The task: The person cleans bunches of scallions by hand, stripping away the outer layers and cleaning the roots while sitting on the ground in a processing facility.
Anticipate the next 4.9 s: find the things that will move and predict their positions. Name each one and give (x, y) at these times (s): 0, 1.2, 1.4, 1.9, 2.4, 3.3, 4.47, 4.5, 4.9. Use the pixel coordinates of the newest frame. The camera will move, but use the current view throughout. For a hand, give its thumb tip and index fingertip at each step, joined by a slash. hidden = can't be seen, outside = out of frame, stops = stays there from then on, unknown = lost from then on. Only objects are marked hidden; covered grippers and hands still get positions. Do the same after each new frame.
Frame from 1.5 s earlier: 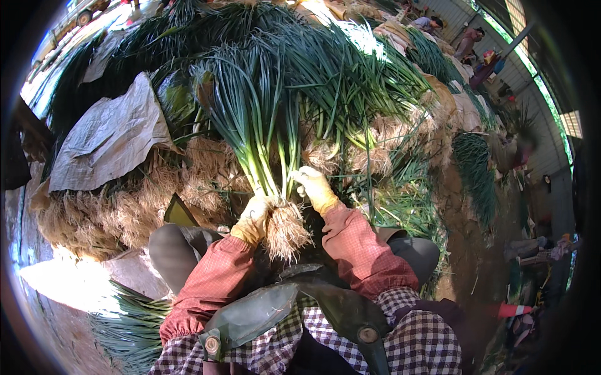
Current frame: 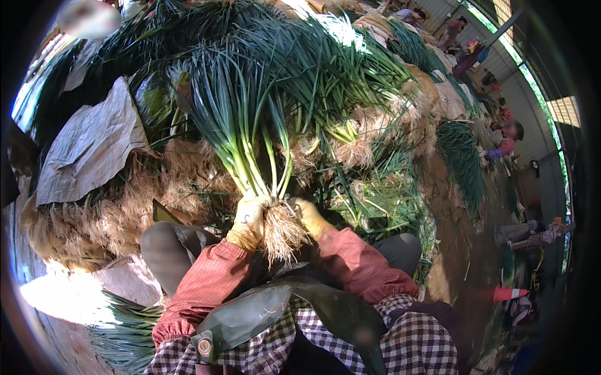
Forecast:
large bunch of scallions: (254, 155) (251, 165) (253, 168) (253, 164) (238, 154) (239, 150) (248, 162) (237, 164) (241, 165)
left hand: (271, 198)/(271, 191) (271, 208)/(275, 204) (274, 206)/(279, 202) (272, 204)/(283, 198) (250, 195)/(258, 185) (271, 195)/(274, 185) (265, 201)/(271, 193) (266, 201)/(272, 192) (271, 204)/(272, 203)
right hand: (293, 191)/(285, 191) (280, 183)/(284, 190) (287, 184)/(286, 189) (354, 191)/(352, 188) (297, 210)/(297, 210) (341, 114)/(343, 111) (329, 181)/(324, 182) (345, 172)/(340, 176) (282, 198)/(284, 198)

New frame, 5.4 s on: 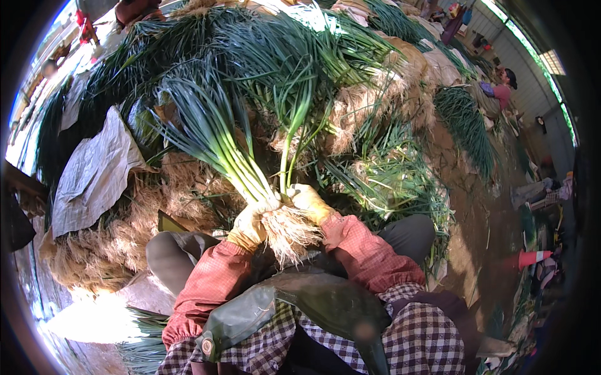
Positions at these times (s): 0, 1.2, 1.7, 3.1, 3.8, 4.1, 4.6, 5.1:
large bunch of scallions: (240, 167) (214, 163) (212, 157) (224, 166) (228, 164) (228, 162) (233, 163) (231, 166)
left hand: (273, 204)/(278, 195) (237, 193)/(246, 178) (236, 183)/(239, 166) (245, 194)/(251, 182) (251, 202)/(260, 190) (250, 204)/(256, 191) (254, 204)/(263, 191) (257, 204)/(261, 200)
right hand: (287, 195)/(283, 191) (313, 218)/(305, 212) (354, 97)/(350, 99) (254, 165)/(247, 168) (250, 145)/(239, 157) (255, 145)/(241, 152) (268, 203)/(265, 205) (276, 214)/(274, 214)

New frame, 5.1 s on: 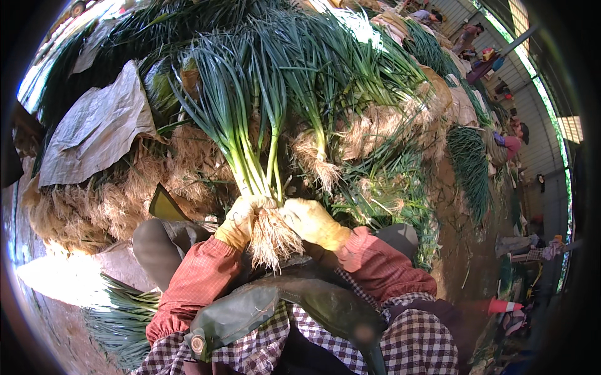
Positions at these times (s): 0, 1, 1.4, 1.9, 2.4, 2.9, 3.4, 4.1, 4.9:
large bunch of scallions: (252, 155) (259, 150) (261, 152) (263, 154) (265, 155) (260, 153) (256, 153) (235, 179) (299, 136)
left hand: (270, 202)/(274, 198) (278, 205)/(283, 201) (273, 204)/(281, 198) (278, 205)/(284, 200) (278, 201)/(284, 196) (275, 202)/(280, 203) (271, 200)/(278, 197) (236, 251)/(249, 235) (250, 203)/(256, 209)
right hand: (286, 215)/(283, 215) (284, 180)/(295, 180) (430, 144)/(412, 141) (302, 164)/(294, 167) (306, 175)/(298, 171) (288, 184)/(288, 183) (307, 185)/(306, 179) (372, 131)/(377, 124) (345, 99)/(305, 79)

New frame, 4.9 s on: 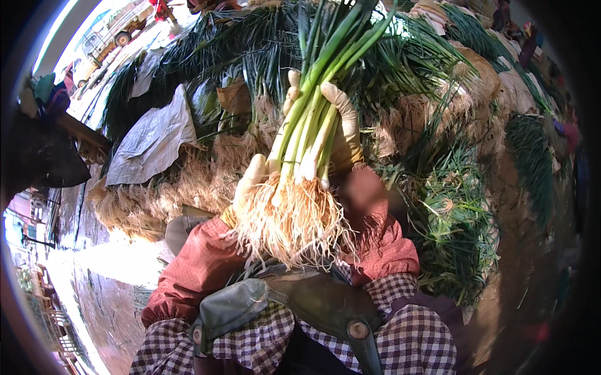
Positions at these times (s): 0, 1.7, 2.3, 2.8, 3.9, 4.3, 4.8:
large bunch of scallions: (308, 127) (274, 117) (124, 313) (194, 300) hidden hidden hidden
left hand: (275, 188)/(284, 194) (171, 135)/(182, 140) (145, 331)/(140, 334) (229, 301)/(227, 298) (313, 170)/(318, 161) (316, 175)/(319, 169) (329, 171)/(330, 169)
right hand: (333, 86)/(300, 76) (363, 97)/(351, 99) (401, 104)/(392, 105) (303, 178)/(300, 169) (375, 192)/(375, 195) (382, 124)/(389, 125) (326, 140)/(329, 141)

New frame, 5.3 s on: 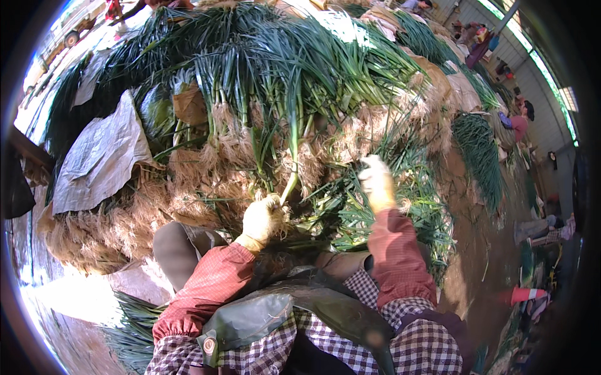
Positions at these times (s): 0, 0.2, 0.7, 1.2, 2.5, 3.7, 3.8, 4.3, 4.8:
small bunch of scallions: (294, 155) (295, 156) (292, 153) (296, 146) (252, 142) (258, 151) (256, 152) (255, 161) (252, 167)
left hand: (283, 206)/(279, 204) (287, 210)/(284, 207) (283, 203)/(280, 205) (288, 200)/(292, 200) (255, 181)/(262, 198) (258, 190)/(263, 183) (255, 189)/(260, 186) (262, 188)/(270, 194) (258, 191)/(260, 193)
right hand: (369, 159)/(363, 162) (295, 165)/(285, 174) (297, 229)/(304, 229) (412, 242)/(419, 239) (336, 114)/(342, 106) (264, 177)/(260, 175) (264, 172)/(260, 173) (274, 158)/(281, 132) (303, 233)/(307, 231)

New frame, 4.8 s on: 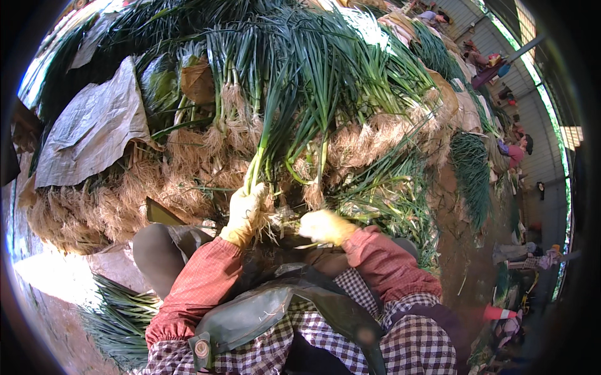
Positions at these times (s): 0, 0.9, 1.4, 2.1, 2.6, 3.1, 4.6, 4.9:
small bunch of scallions: (260, 157) (285, 155) (284, 162) (266, 152) (291, 161) (289, 159) (290, 174) (259, 139)
left hand: (265, 185)/(266, 188) (284, 198)/(290, 193) (286, 187)/(289, 196) (275, 178)/(275, 184) (293, 204)/(282, 191) (300, 211)/(289, 209) (301, 223)/(304, 216) (276, 181)/(276, 173)
right hand: (302, 233)/(307, 231) (298, 160)/(293, 160) (320, 178)/(320, 184) (372, 199)/(368, 198) (287, 192)/(286, 194) (313, 191)/(312, 189) (293, 221)/(291, 221) (318, 237)/(319, 234)

